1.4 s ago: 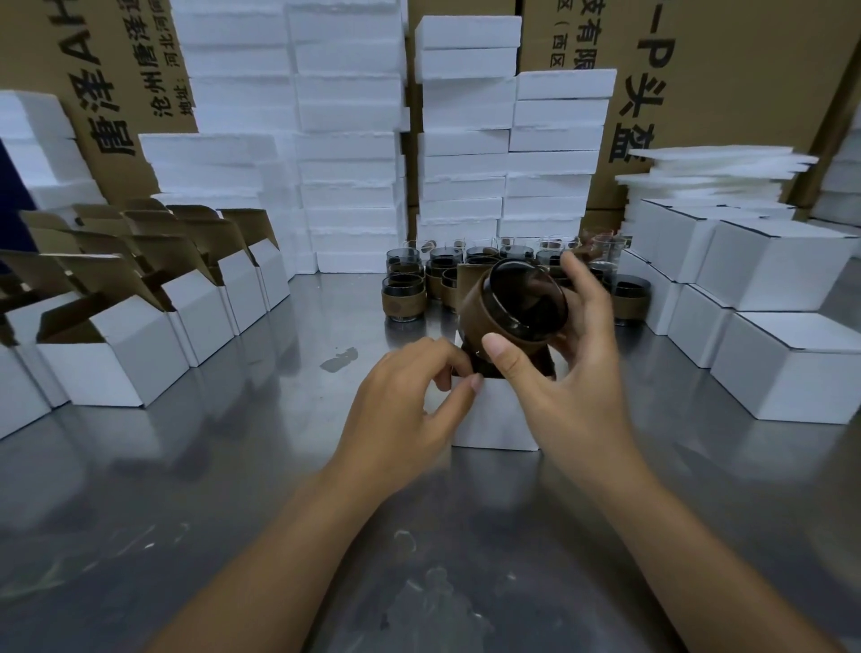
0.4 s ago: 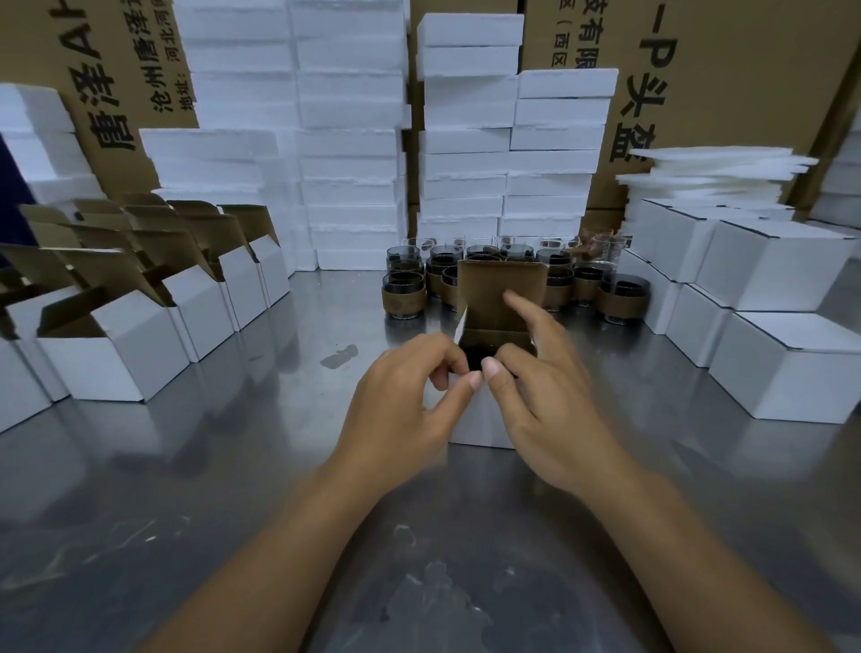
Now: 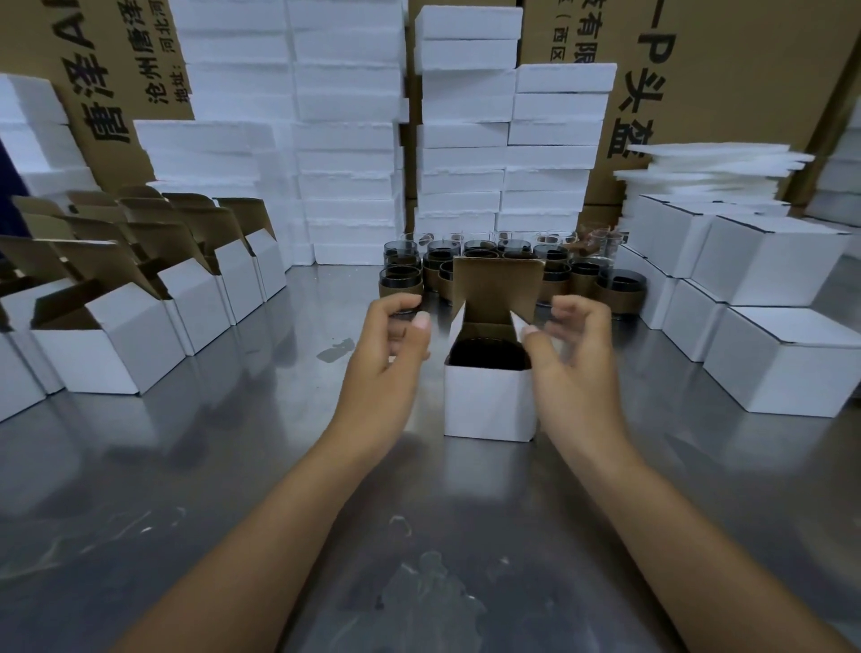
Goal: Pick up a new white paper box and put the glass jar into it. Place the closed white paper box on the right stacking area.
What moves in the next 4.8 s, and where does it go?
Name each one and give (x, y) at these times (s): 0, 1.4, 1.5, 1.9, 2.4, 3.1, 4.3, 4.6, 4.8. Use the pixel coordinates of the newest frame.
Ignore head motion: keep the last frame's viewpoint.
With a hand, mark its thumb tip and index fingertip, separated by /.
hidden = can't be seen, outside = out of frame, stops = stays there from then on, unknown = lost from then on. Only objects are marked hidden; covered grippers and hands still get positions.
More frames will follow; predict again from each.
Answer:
white paper box: (491, 384) (479, 391) (478, 391) (474, 389) (474, 384) (523, 348) (832, 285) (859, 268) (859, 268)
left hand: (424, 312)/(427, 296) (451, 333)/(457, 326) (443, 338)/(455, 319) (439, 347)/(448, 309) (450, 354)/(448, 312) (427, 342)/(429, 320) (434, 346)/(431, 322) (439, 344)/(438, 322) (429, 348)/(433, 326)
right hand: (525, 323)/(542, 296) (480, 344)/(488, 328) (477, 341)/(487, 332) (499, 336)/(483, 339) (448, 371)/(490, 301) (500, 359)/(552, 289) (792, 269)/outside (689, 260)/(727, 189) (499, 360)/(497, 341)

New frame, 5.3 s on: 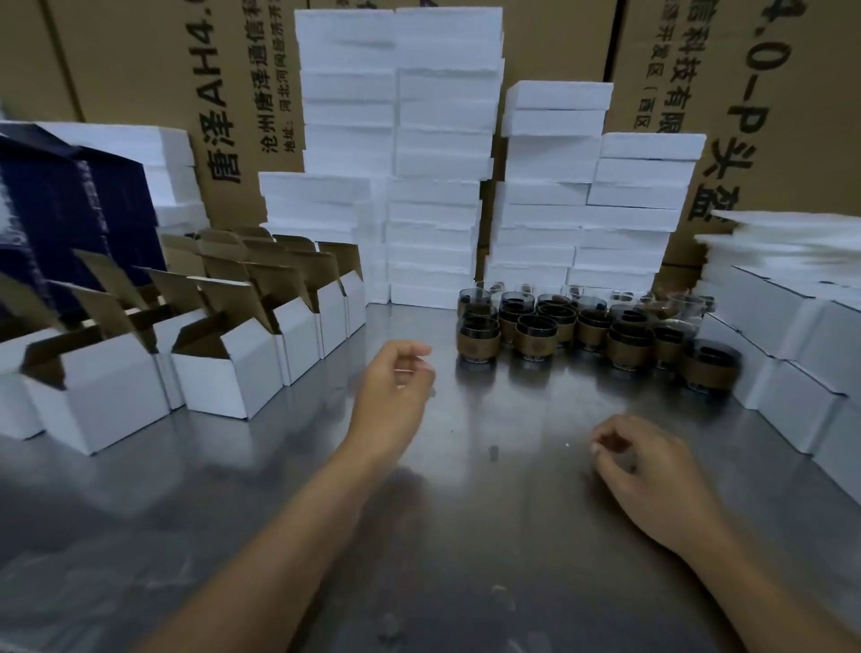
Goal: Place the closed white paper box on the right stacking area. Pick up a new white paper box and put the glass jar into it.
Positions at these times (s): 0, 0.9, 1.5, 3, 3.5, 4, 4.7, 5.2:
white paper box: (227, 366) (280, 334) (530, 384) (513, 379) stops
glass jar with brown sleeve: (709, 368) (709, 368) (709, 368) (655, 394) (598, 441) (580, 412) (591, 412) (622, 399)
left hand: (423, 359)/(431, 347) (303, 352)/(289, 331) (556, 390)/(544, 372) (557, 397)/(574, 395) (595, 422)/(591, 419) (555, 390)/(582, 415) (564, 390)/(583, 407) (555, 390)/(578, 414)
right hand: (591, 448)/(585, 451) (591, 448)/(585, 451) (583, 444)/(578, 449) (632, 375)/(653, 388) (582, 394)/(590, 414) (608, 386)/(587, 389) (607, 400)/(562, 399) (656, 379)/(592, 383)

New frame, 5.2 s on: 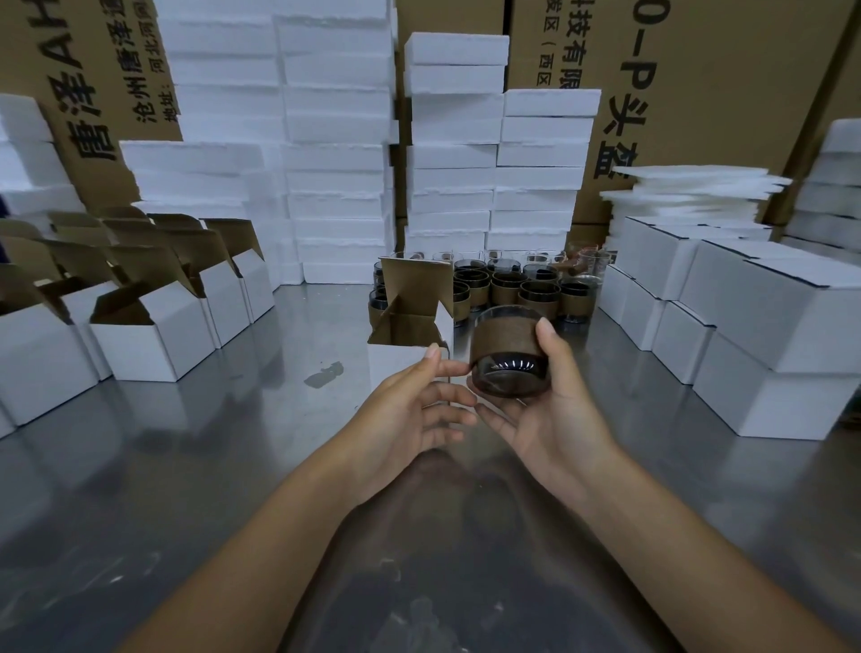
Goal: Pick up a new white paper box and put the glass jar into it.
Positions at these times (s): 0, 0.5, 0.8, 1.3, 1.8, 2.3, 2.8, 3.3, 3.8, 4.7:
white paper box: (409, 345) (409, 345) (409, 345) (409, 345) (409, 345) (409, 345) (409, 345) (412, 356) (480, 405) (481, 408)
glass jar with brown sleeve: (509, 351) (514, 364) (501, 361) (483, 360) (479, 357) (504, 353) (505, 348) (491, 343) (479, 337) (486, 349)
left hand: (442, 350)/(473, 372) (441, 351)/(479, 362) (443, 349)/(473, 362) (450, 358)/(461, 358) (444, 351)/(459, 361) (440, 349)/(468, 359) (407, 336)/(417, 331) (399, 353)/(404, 331) (465, 386)/(455, 376) (477, 394)/(458, 390)
right hand: (536, 327)/(486, 339) (477, 359)/(522, 334) (463, 372)/(514, 332) (448, 404)/(490, 328) (449, 399)/(481, 320) (512, 330)/(481, 348) (507, 341)/(492, 344) (456, 380)/(502, 312) (459, 372)/(490, 304) (472, 378)/(482, 360)

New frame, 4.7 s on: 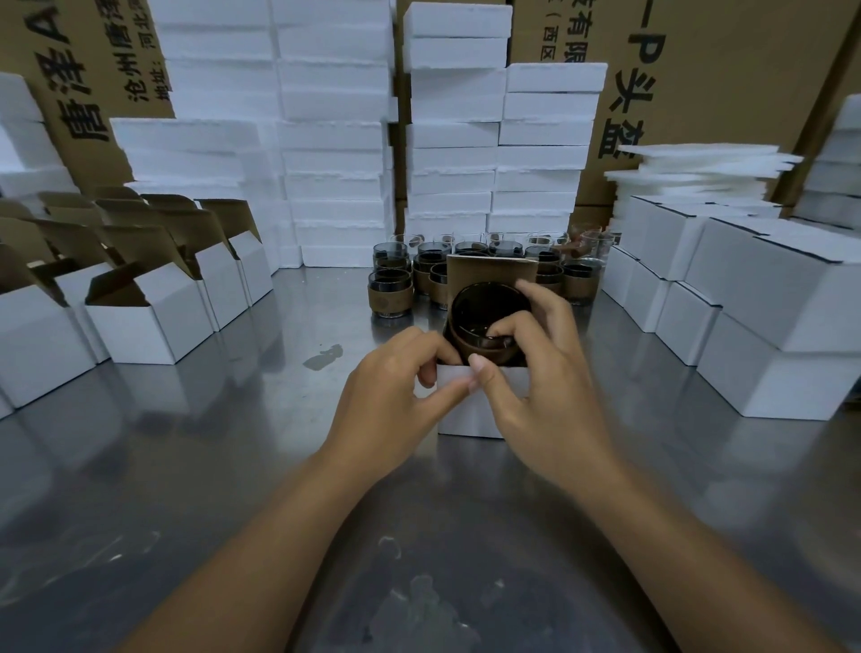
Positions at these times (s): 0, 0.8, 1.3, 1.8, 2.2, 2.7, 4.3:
glass jar with brown sleeve: (487, 327) (488, 352) (488, 352) hidden hidden hidden hidden
left hand: (478, 373)/(459, 369) (457, 337)/(463, 305) (448, 333)/(476, 344) (451, 340)/(446, 307) (439, 311)/(455, 332) (442, 333)/(452, 335) (450, 351)/(451, 329)
right hand: (473, 358)/(483, 339) (534, 311)/(520, 300) (509, 340)/(524, 286) (519, 331)/(508, 324) (469, 336)/(491, 319) (466, 348)/(480, 332) (441, 399)/(498, 321)

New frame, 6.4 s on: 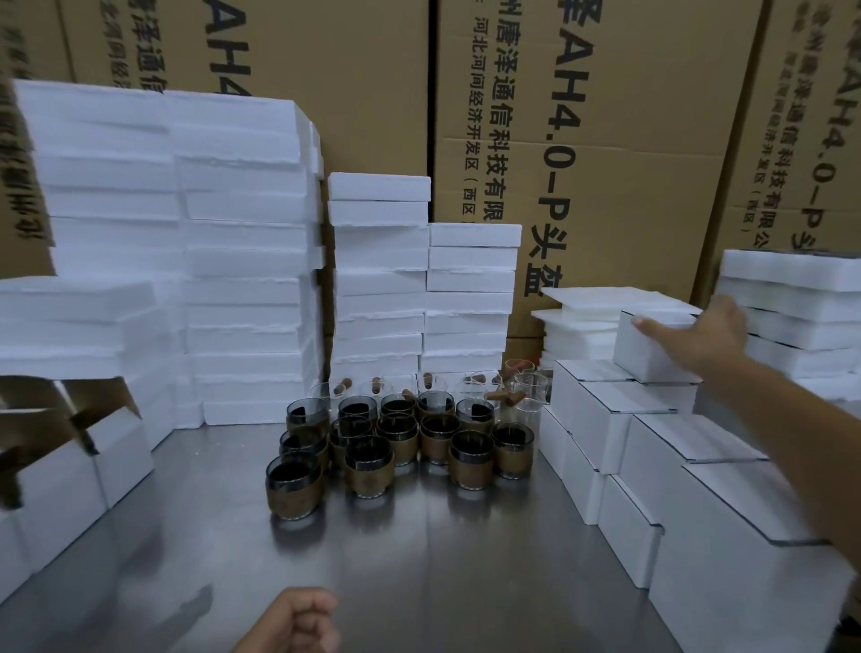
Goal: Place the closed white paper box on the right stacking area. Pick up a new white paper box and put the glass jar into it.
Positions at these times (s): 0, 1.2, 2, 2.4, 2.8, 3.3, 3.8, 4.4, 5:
white paper box: (662, 346) (661, 390) stops
white paper box: (40, 495) (40, 495) outside (37, 557) (308, 579) (366, 621) outside stops
glass jar with brown sleeve: (295, 487) (295, 487) (295, 487) (295, 487) (295, 487) (295, 487) (295, 487) (256, 546) (311, 648)
left hand: (340, 626)/(339, 612) (270, 623)/(278, 624) outside (17, 572)/(27, 565) (308, 565)/(317, 564) (402, 558)/(402, 536) (277, 517)/(277, 465) (272, 530)/(254, 547) (311, 641)/(291, 567)
right hand: (634, 316)/(711, 297) (444, 624)/(436, 627) (436, 632)/(425, 639) (438, 627)/(431, 639) (411, 633)/(410, 571) (407, 615)/(427, 520) (397, 613)/(428, 514) (404, 609)/(438, 512) outside/(384, 566)

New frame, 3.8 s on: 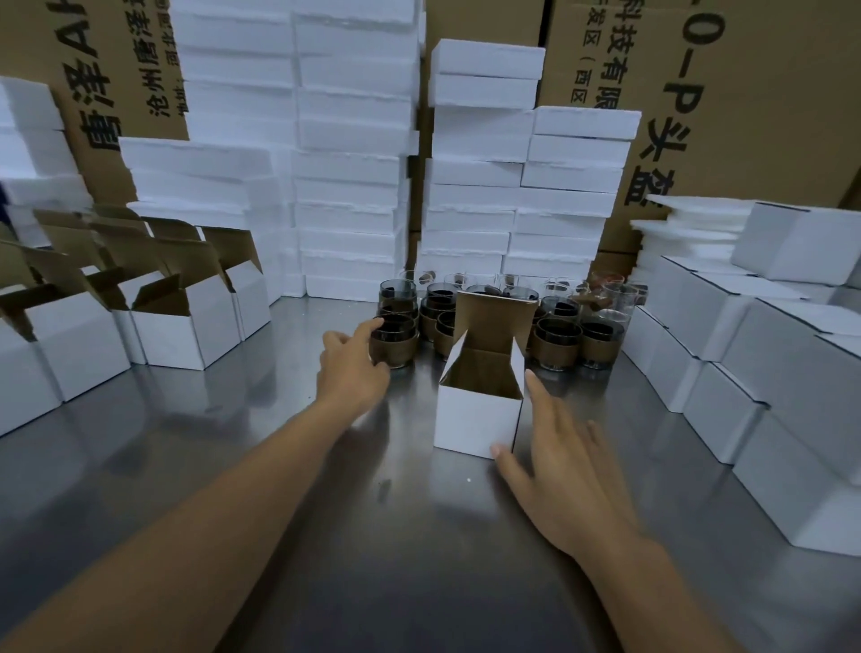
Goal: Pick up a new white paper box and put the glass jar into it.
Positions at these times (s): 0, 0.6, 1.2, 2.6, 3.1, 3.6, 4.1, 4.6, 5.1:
glass jar with brown sleeve: (393, 342) (371, 368) (431, 426) (486, 413) (489, 411) (477, 414) (487, 410) (493, 425) (492, 430)
left hand: (380, 359)/(381, 319) (383, 360)/(371, 367) (437, 412)/(412, 370) (447, 433)/(452, 420) (430, 433)/(457, 396) (424, 436)/(452, 394) (431, 433)/(455, 389) (440, 415)/(463, 388) (452, 427)/(460, 396)
right hand: (493, 432)/(527, 359) (498, 431)/(535, 361) (423, 501)/(500, 370) (511, 409)/(458, 419) (458, 432)/(512, 400) (443, 452)/(503, 404) (475, 424)/(495, 388) (457, 437)/(495, 390) (435, 459)/(493, 392)

